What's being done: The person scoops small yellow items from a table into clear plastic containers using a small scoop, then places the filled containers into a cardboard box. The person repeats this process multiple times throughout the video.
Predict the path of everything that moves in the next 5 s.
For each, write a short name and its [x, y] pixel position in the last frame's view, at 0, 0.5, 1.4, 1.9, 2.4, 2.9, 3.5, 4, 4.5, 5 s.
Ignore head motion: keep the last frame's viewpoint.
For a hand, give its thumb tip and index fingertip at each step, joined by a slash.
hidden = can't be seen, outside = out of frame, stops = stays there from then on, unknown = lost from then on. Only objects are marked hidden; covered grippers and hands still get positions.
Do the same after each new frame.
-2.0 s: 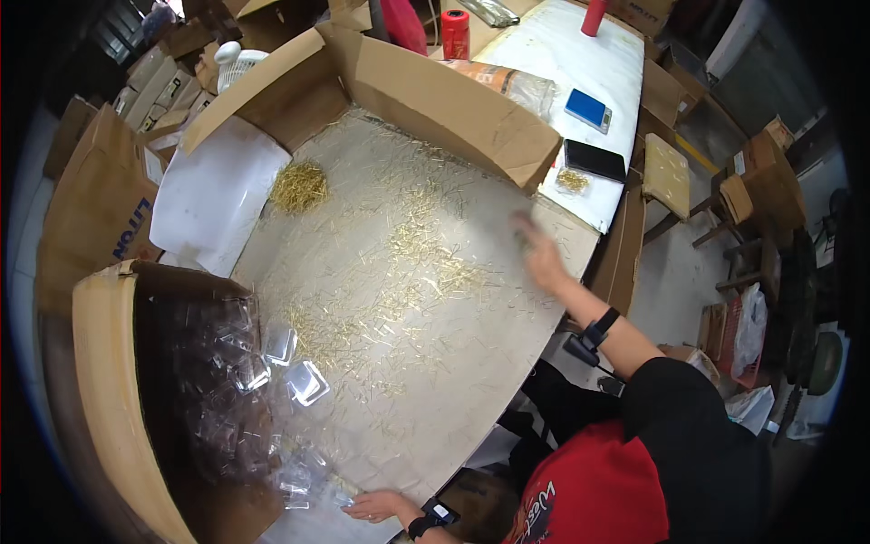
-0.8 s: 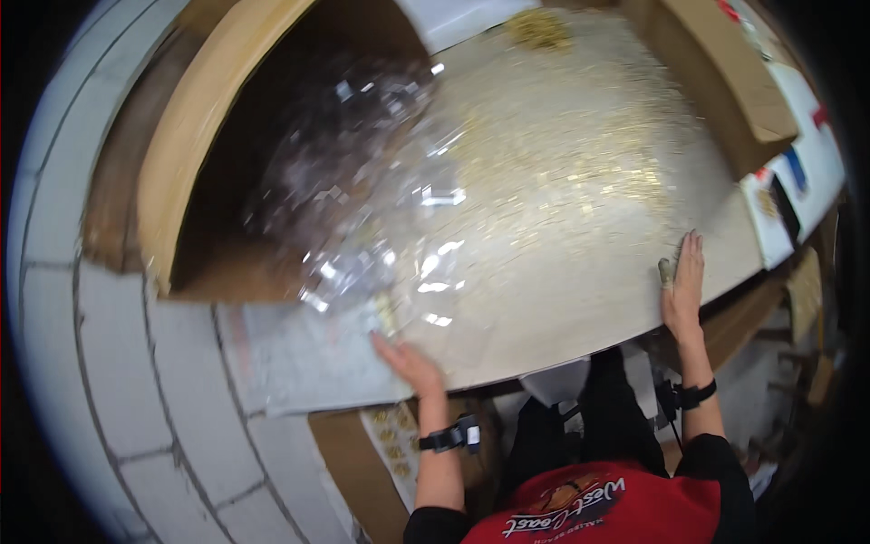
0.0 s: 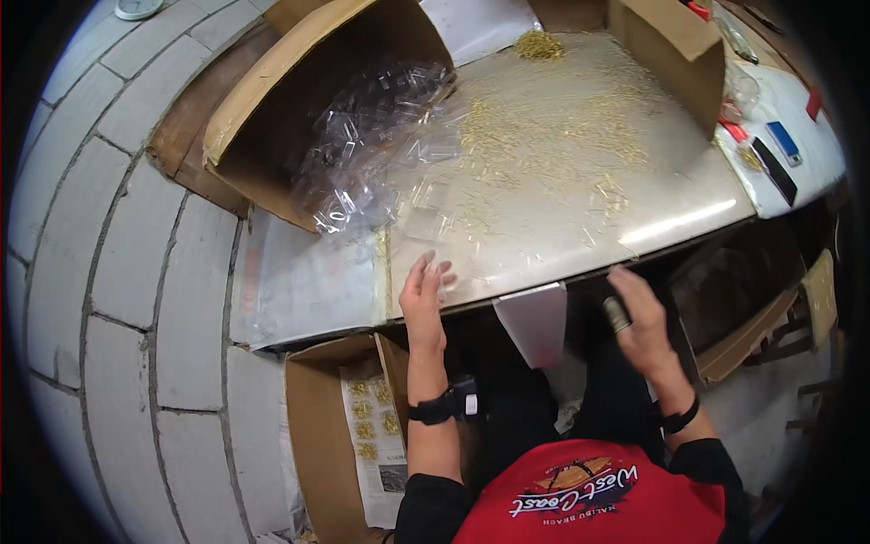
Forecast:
clear plastic container: [443, 277] [476, 385] [558, 379] [556, 377] [555, 379] [556, 377] [537, 388] [544, 383] [550, 375] [542, 392]
bunch of gold pins: hidden hidden [531, 231] [529, 236] [519, 275] [553, 372] [537, 390] [543, 383] [550, 375] [542, 394]
left hand: [436, 271]/[434, 256] [430, 382]/[467, 358] [531, 351]/[551, 355] [532, 352]/[550, 349] [531, 350]/[552, 350] [530, 354]/[550, 355] [527, 376]/[537, 371] [525, 363]/[538, 365] [524, 349]/[541, 348] [529, 374]/[544, 373]
right hand: [611, 307]/[611, 277] [491, 368]/[500, 366] [553, 220]/[551, 190] [546, 202]/[551, 183] [512, 287]/[508, 258] [578, 349]/[554, 334] [542, 299]/[523, 286] [517, 246]/[497, 234] [520, 322]/[509, 298] [577, 369]/[570, 353]

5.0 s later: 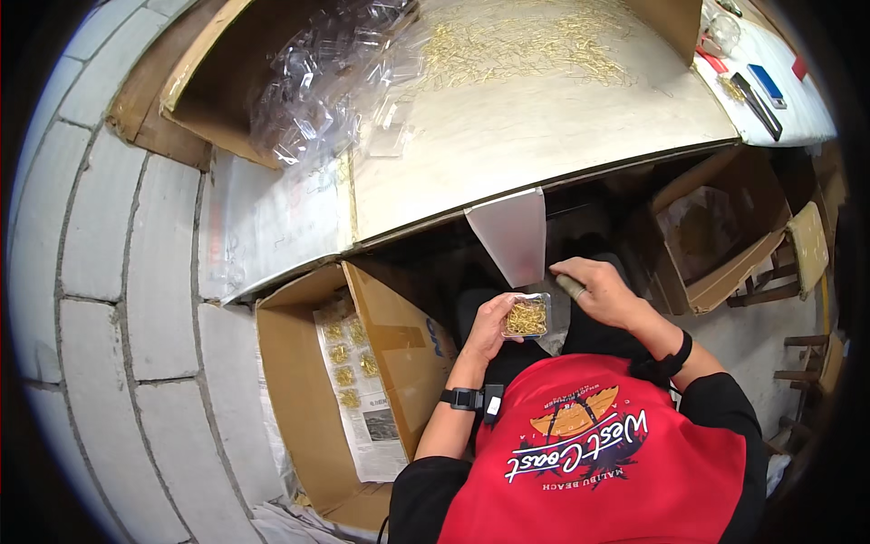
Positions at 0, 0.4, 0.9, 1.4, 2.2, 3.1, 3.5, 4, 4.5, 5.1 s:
clear plastic container: [526, 316] [509, 305] [510, 288] [513, 290] [495, 282] [369, 315] [328, 384] [444, 381] hidden hidden
bunch of gold pins: [526, 317] [504, 304] [510, 288] [513, 292] [495, 282] [370, 317] [328, 384] [445, 381] hidden hidden
left hand: [510, 295]/[526, 294] [484, 274]/[500, 269] [478, 269]/[500, 264] [494, 274]/[507, 267] [470, 264]/[485, 256] [345, 314]/[354, 303] [308, 388]/[319, 376] [435, 392]/[435, 391] [330, 347]/[330, 341] [397, 153]/[368, 136]
right hand: [563, 285]/[553, 266] [518, 322]/[505, 281] [538, 312]/[535, 252] [542, 310]/[541, 299] [520, 303]/[504, 257] [394, 311]/[361, 288] [484, 237]/[454, 215] [485, 251]/[459, 240] [578, 76]/[575, 52] [526, 128]/[522, 100]

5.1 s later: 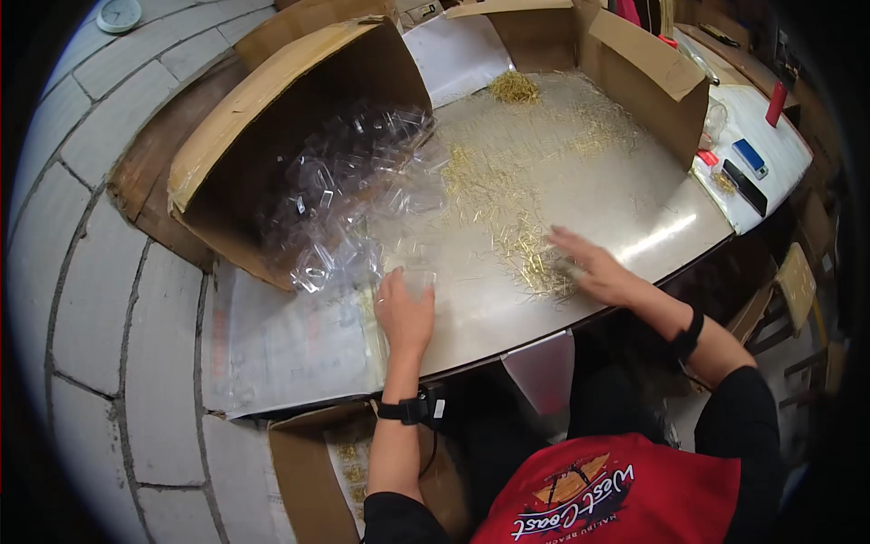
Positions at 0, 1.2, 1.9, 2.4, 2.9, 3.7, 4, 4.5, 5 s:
clear plastic container: [412, 279] [535, 421] [556, 410] [546, 425] [538, 432] [547, 434] [555, 440] [540, 436] [534, 427]
left hand: [425, 288]/[394, 268] [510, 406]/[529, 404] [528, 402]/[546, 390] [525, 404]/[543, 403] [516, 419]/[530, 413] [531, 418]/[540, 407] [539, 423]/[551, 410] [516, 412]/[534, 403] [519, 414]/[528, 397]
right hand: [555, 267]/[549, 235] [505, 308]/[505, 277] [593, 397]/[573, 385] [561, 427]/[544, 417] [563, 415]/[553, 394] [568, 439]/[558, 415] [556, 421]/[541, 407] [545, 434]/[531, 401] [533, 417]/[517, 388]

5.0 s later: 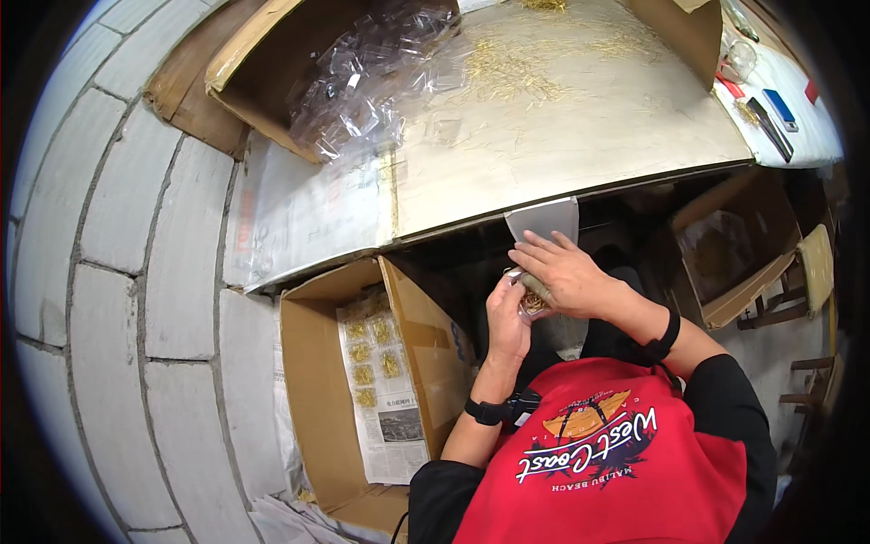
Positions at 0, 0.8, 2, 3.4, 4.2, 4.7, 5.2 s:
clear plastic container: [533, 296] [524, 208] [455, 177] [547, 316] [562, 307] [563, 306] [559, 312]
bunch of gold pins: hidden hidden hidden [541, 136] [513, 171] [560, 304] [560, 305]
left hand: [519, 283]/[530, 268] [502, 192]/[514, 183] [435, 180]/[442, 172] [531, 288]/[546, 288] [539, 281]/[557, 278] [538, 285]/[559, 284] [536, 293]/[556, 293]
right hand: [533, 286]/[519, 253] [554, 212]/[545, 186] [566, 82]/[566, 81] [532, 92]/[533, 89] [519, 161]/[523, 133] [593, 247]/[576, 229] [570, 321]/[553, 313]

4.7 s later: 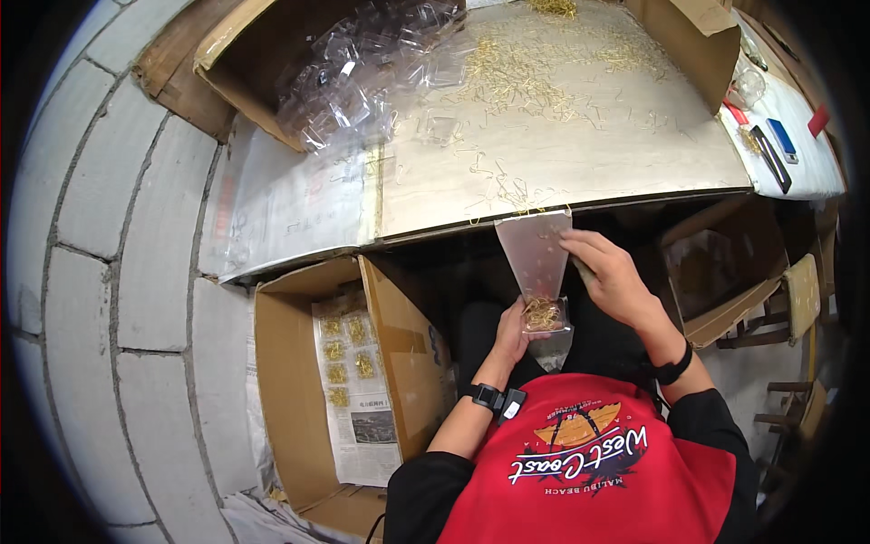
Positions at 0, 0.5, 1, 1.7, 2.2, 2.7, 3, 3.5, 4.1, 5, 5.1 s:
clear plastic container: [545, 317] [541, 323] [538, 317] [540, 326] [530, 335] [523, 305] [522, 302] [512, 314] [521, 307] [538, 320] [540, 318]
bunch of gold pins: [542, 314] [541, 316] [540, 317] [538, 327] [530, 336] [517, 309] [522, 305] [511, 315] [520, 309] [538, 319] [540, 316]
left hand: [521, 294]/[542, 294] [518, 301]/[538, 303] [530, 302]/[534, 296] [522, 302]/[540, 306] [510, 297]/[532, 309] [492, 283]/[519, 282] [501, 289]/[516, 284] [496, 291]/[508, 286] [495, 297]/[511, 290] [520, 291]/[537, 297] [521, 290]/[537, 294]
right hand: [582, 263]/[567, 244] [552, 334]/[535, 324] [467, 198]/[470, 165] [581, 309]/[563, 293] [525, 306]/[511, 306] [535, 338]/[530, 303] [540, 325]/[536, 279] [524, 346]/[517, 307] [546, 285]/[542, 261] [571, 189]/[558, 162] [546, 209]/[530, 184]

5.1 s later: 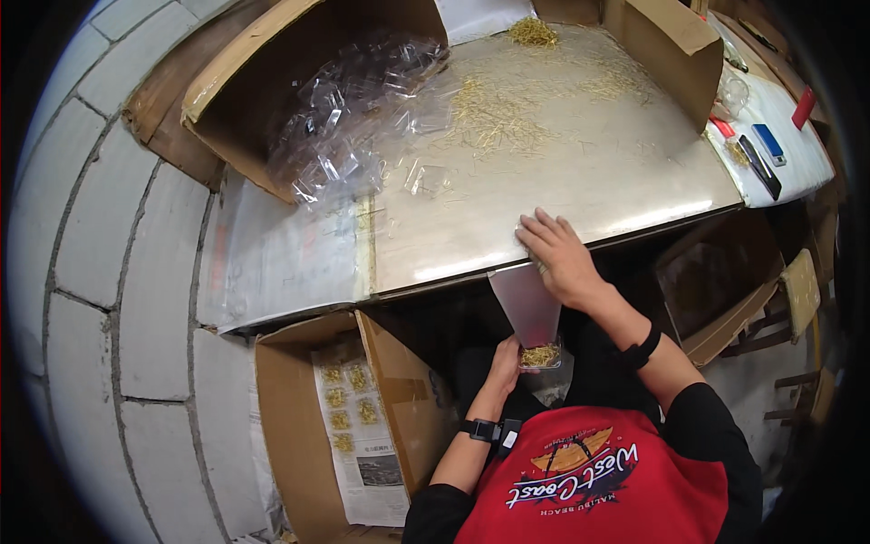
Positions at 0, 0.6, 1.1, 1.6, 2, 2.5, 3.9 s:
clear plastic container: [540, 356] [530, 375] [527, 362] [506, 365] [506, 374] [525, 363] [520, 353]
bunch of gold pins: [540, 355] [529, 377] [527, 362] [508, 365] [505, 375] [524, 361] [519, 354]
left hand: [520, 331]/[536, 333] [514, 348]/[533, 357] [510, 340]/[525, 335] [495, 354]/[503, 346] [489, 362]/[500, 359] [500, 345]/[521, 347] [498, 335]/[513, 330]
right hand: [541, 254]/[524, 230] [584, 348]/[570, 333] [549, 367]/[538, 343] [530, 286]/[515, 262] [457, 205]/[446, 192] [529, 196]/[510, 182] [561, 348]/[554, 319]

